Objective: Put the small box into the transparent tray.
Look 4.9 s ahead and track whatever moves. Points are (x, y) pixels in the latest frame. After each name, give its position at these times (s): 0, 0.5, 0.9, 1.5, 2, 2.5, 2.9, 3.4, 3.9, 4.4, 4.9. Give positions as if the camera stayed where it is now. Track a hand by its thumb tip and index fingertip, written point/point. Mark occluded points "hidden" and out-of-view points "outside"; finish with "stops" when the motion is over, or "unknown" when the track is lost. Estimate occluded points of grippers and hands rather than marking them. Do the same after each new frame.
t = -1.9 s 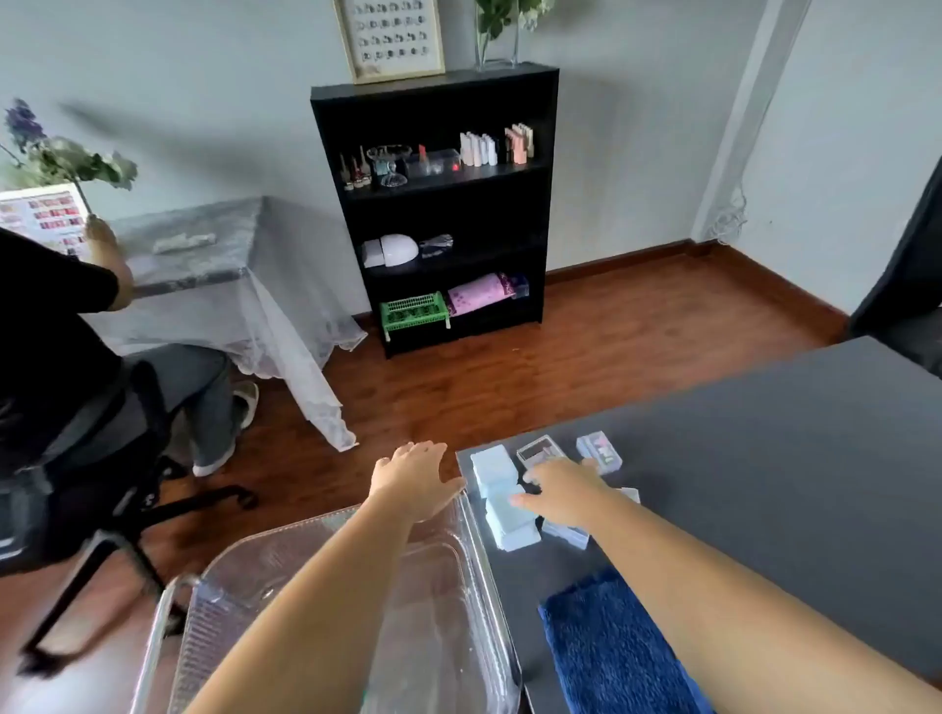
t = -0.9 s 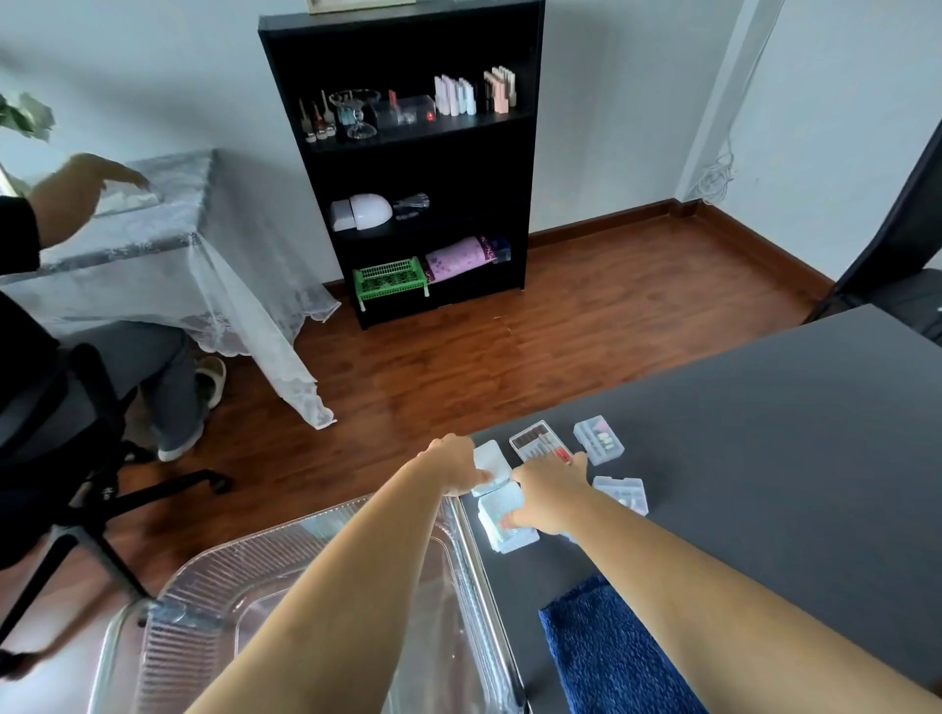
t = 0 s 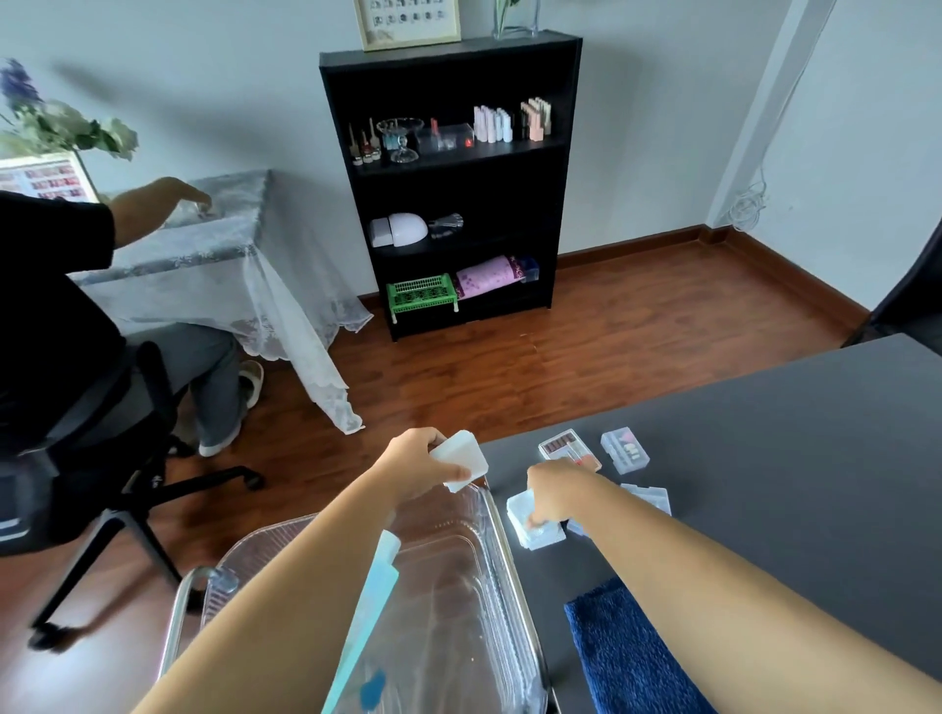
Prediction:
small white box: (459, 458) (429, 494) (419, 496) (424, 496) (357, 518) (349, 561) (361, 562) (360, 568) (358, 561) (359, 565) (358, 571)
small white box: (533, 520) (533, 517) (529, 510) (525, 496) (432, 517) (445, 561) (456, 558) (453, 563) (450, 561) (450, 558) (456, 564)
left hand: (468, 474)/(451, 456) (440, 509)/(423, 488) (430, 512)/(413, 493) (436, 511)/(419, 492) (370, 530)/(354, 524) (359, 573)/(344, 572) (373, 569)/(359, 562) (371, 577)/(360, 566) (370, 566)/(358, 557) (370, 572)/(360, 559) (371, 577)/(358, 567)
right hand: (533, 523)/(550, 507) (524, 531)/(532, 497) (519, 525)/(528, 495) (510, 506)/(519, 486) (424, 515)/(424, 500) (439, 562)/(440, 541) (450, 553)/(466, 520) (461, 591)/(439, 520) (455, 577)/(429, 531) (438, 578)/(437, 531) (458, 606)/(438, 521)

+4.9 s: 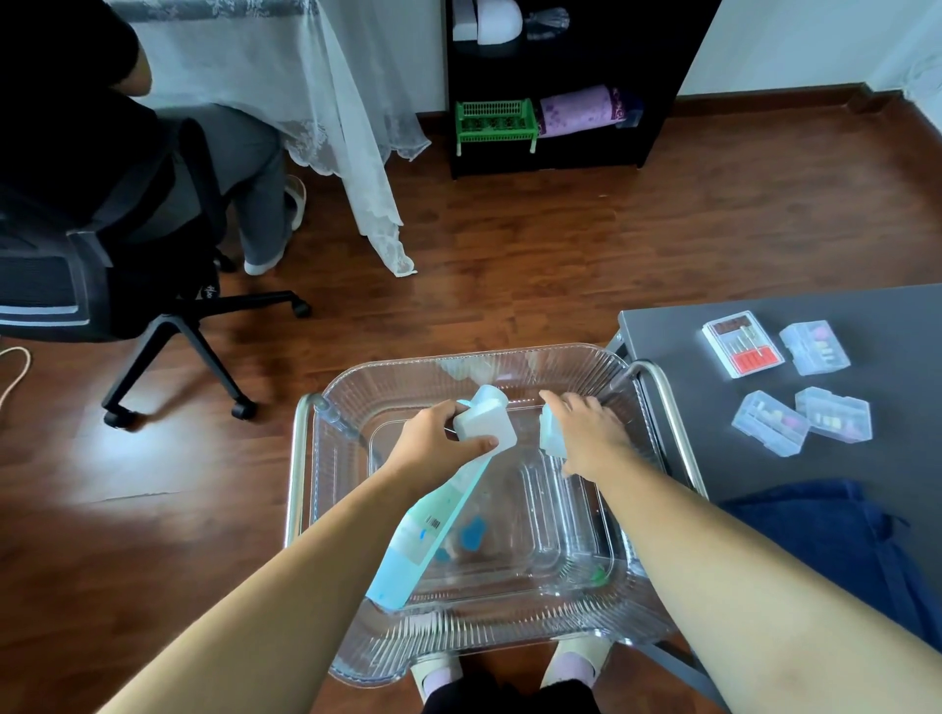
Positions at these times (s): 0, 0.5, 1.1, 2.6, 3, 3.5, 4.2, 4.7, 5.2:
small white box: (486, 428) (484, 429) (507, 429) (571, 453) stops
small white box: (553, 431) (548, 420) (560, 416) stops
flat case of drill bits with red insert: (742, 343) (742, 343) (742, 343) (742, 343) (742, 343) (742, 343) (755, 342) (694, 320) (547, 455)
small clear plastic box: (814, 347) (814, 347) (814, 347) (814, 347) (814, 347) (814, 347) (826, 339) (805, 310) (625, 425)
left hand: (497, 436)/(481, 424) (494, 439)/(474, 429) (517, 438)/(490, 420) (575, 450)/(539, 447) (588, 404)/(569, 391) (740, 346)/(727, 320) (760, 369)/(727, 322) (713, 359)/(674, 290) (565, 490)/(530, 433)
right hand: (562, 474)/(546, 387) (568, 434)/(541, 390) (584, 421)/(561, 378) (649, 397)/(645, 360) (690, 368)/(688, 338) (872, 387)/(872, 366) (815, 357)/(854, 358) (793, 339)/(817, 329) (609, 447)/(625, 442)

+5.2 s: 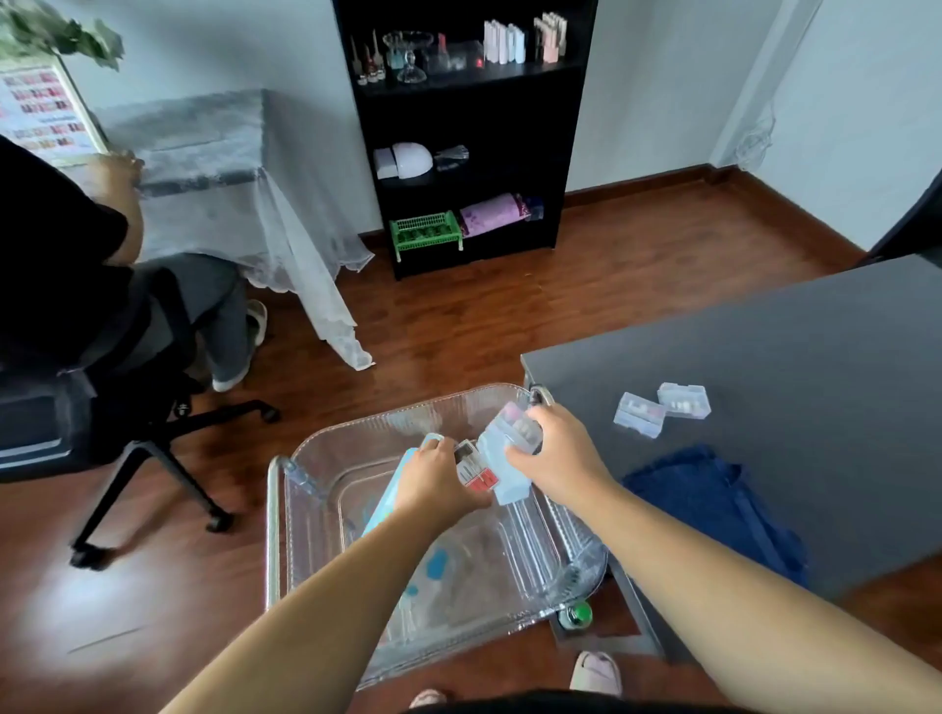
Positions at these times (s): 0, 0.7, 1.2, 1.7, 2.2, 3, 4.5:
flat case of drill bits with red insert: (474, 468) (498, 528) (498, 539) (507, 529) (512, 520) (512, 519) (519, 522)
small clear plastic box: (518, 427) (522, 503) (520, 505) (523, 514) (522, 510) (518, 505) hidden
left hand: (492, 493)/(461, 456) (510, 543)/(480, 507) (486, 541)/(495, 506) (507, 552)/(489, 509) (514, 533)/(490, 504) (493, 523)/(486, 483) (635, 413)/(629, 388)
right hand: (510, 446)/(520, 439) (529, 517)/(534, 496) (531, 519)/(533, 495) (545, 522)/(522, 508) (550, 515)/(538, 497) (545, 506)/(534, 473) (690, 402)/(687, 380)

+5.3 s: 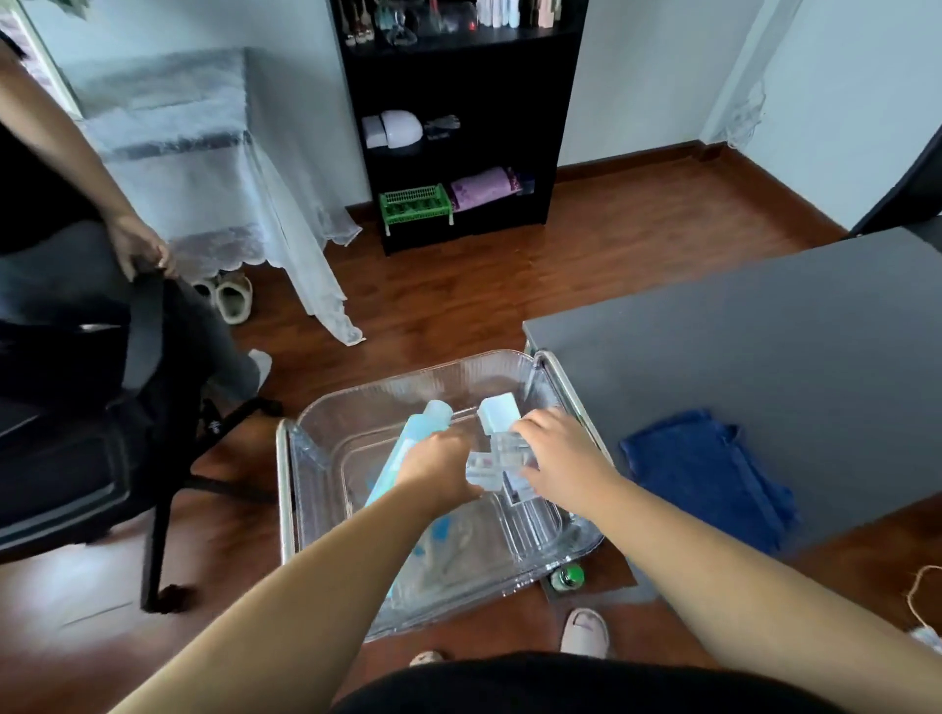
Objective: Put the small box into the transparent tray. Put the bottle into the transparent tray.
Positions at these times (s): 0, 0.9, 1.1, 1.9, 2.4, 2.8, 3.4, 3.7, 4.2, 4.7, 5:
small clear plastic box: (483, 471) (515, 524) (515, 521) (525, 521) (531, 524) (530, 515) (534, 513) stops
small clear plastic box: (511, 450) (530, 507) (531, 509) (538, 507) stops
bottle of light blue liquid: (400, 464) (400, 464) (400, 464) (400, 464) (400, 464) (400, 464) (400, 464) (400, 464) (400, 500) stops
left hand: (482, 482)/(469, 459) (520, 544)/(503, 508) (525, 541)/(505, 506) (523, 523)/(505, 514) (528, 519)/(512, 508) (518, 518)/(517, 502) (532, 514)/(517, 503) (511, 506)/(501, 491) (419, 445)/(402, 428) (423, 454)/(413, 445) (420, 452)/(397, 428)
right hand: (518, 460)/(513, 433) (559, 501)/(529, 488) (555, 509)/(528, 492) (556, 516)/(561, 506) (562, 508)/(559, 500) (564, 510)/(542, 490) (563, 494)/(541, 476) (554, 463)/(535, 454) (459, 433)/(471, 419) (429, 446)/(440, 452) (421, 443)/(434, 435)

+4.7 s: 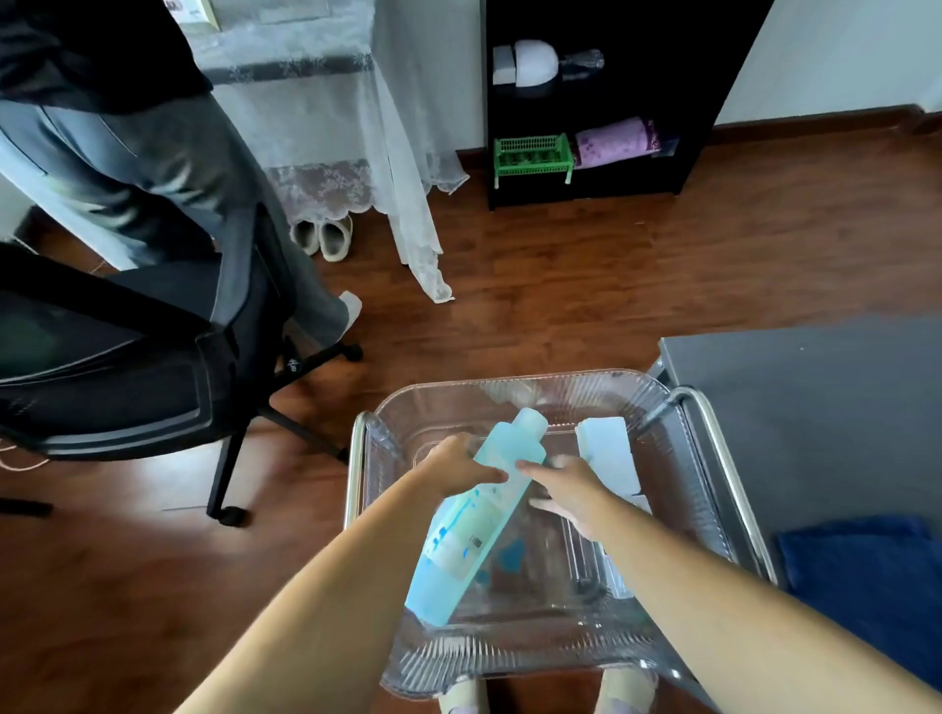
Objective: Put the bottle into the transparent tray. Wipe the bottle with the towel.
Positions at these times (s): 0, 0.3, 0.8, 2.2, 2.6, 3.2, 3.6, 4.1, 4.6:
bottle of light blue liquid: (474, 517) (472, 518) (467, 473) (477, 483) (477, 483) (477, 483) (477, 483) (461, 484) (454, 480)
dark blue towel: (865, 586) (865, 586) (865, 586) (865, 586) (871, 619) (869, 511) (608, 455) (527, 462) (494, 481)
left hand: (508, 473)/(496, 455) (506, 474)/(482, 435) (483, 498)/(445, 420) (886, 638)/(925, 532) (854, 645)/(850, 541) (850, 520)/(875, 492) (560, 457)/(558, 414) (461, 464)/(461, 387) (462, 455)/(460, 382)
right hand: (516, 465)/(525, 470) (508, 464)/(523, 455) (472, 488)/(505, 421) (940, 658)/outside (875, 657)/(896, 541) (917, 523)/(903, 487) (658, 456)/(650, 445) (532, 436)/(536, 414) (505, 459)/(496, 426)

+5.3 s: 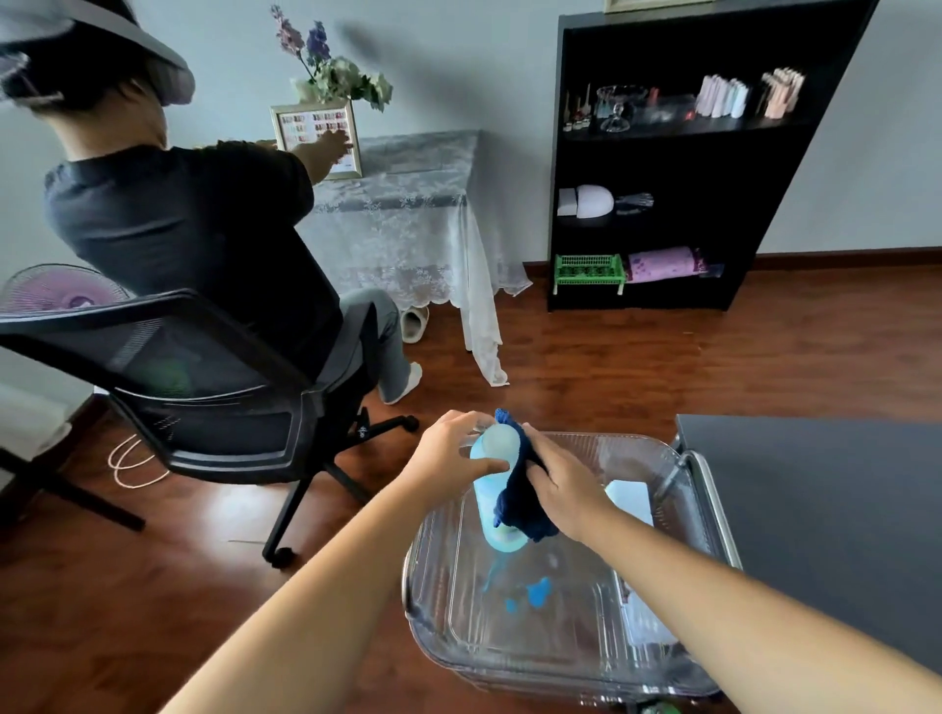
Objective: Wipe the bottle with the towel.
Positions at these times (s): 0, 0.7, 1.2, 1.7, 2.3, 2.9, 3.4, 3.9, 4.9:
dark blue towel: (523, 483) (510, 479) (521, 471) (524, 460) (533, 466) (543, 472) (538, 476) (519, 483) (533, 481)
left hand: (510, 465)/(498, 428) (506, 453)/(498, 420) (514, 449)/(493, 418) (517, 454)/(490, 427) (522, 446)/(506, 410) (521, 446)/(513, 412) (530, 450)/(509, 417) (523, 448)/(508, 413) (518, 455)/(506, 418)
right hand: (530, 459)/(515, 421) (515, 469)/(515, 425) (528, 435)/(505, 417) (523, 423)/(499, 410) (525, 430)/(504, 410) (536, 438)/(519, 413) (537, 444)/(514, 406) (519, 459)/(510, 424) (529, 441)/(507, 420)

